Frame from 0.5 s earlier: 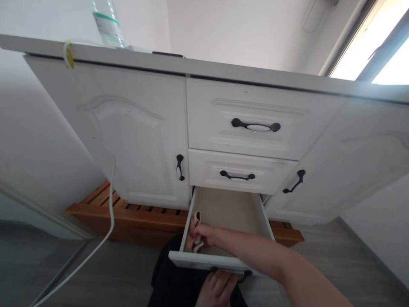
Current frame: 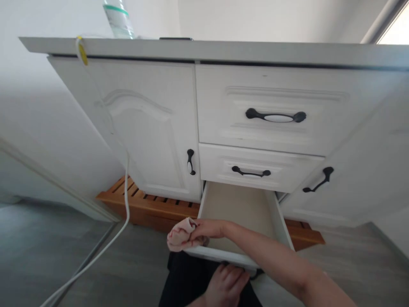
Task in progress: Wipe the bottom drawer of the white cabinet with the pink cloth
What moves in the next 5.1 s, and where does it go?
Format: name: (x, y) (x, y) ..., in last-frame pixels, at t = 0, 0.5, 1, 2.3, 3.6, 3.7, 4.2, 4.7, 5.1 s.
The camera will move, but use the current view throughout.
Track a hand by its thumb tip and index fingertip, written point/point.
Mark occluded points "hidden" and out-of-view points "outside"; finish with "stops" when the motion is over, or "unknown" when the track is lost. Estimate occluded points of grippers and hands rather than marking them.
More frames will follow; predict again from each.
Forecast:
pink cloth: (182, 235) (287, 256) (345, 293) (199, 192) (212, 190) (204, 191) (223, 195) (253, 206) (239, 206)
white drawer with black handle: (235, 258) (240, 258) (241, 241) (239, 198) stops
left hand: (239, 286)/(246, 276) (237, 285)/(247, 276) (233, 261)/(246, 255) (191, 239)/(190, 228) stops
right hand: (186, 246)/(180, 239) (302, 274)/(288, 262) (338, 296)/(327, 273) (193, 194)/(189, 189) (210, 199)/(202, 190) (200, 203)/(193, 194) (220, 204)/(215, 202) (255, 211)/(248, 206) (235, 215)/(229, 212)

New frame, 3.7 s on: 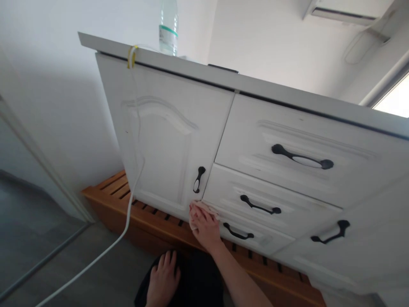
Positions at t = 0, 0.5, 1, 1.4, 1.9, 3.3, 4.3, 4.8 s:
pink cloth: (203, 213) (222, 222) (253, 242) (240, 241) (206, 225) (272, 277) outside outside
left hand: (174, 269)/(174, 253) (175, 267)/(175, 252) (173, 267)/(173, 252) (176, 267)/(176, 252) (173, 268)/(173, 253) (171, 270)/(171, 255) outside/(277, 304) outside/(286, 304)
right hand: (196, 226)/(191, 214) (217, 232)/(212, 228) (256, 250)/(248, 242) (234, 251)/(228, 245) (203, 232)/(194, 226) (268, 268)/(262, 262) outside/(289, 300) outside

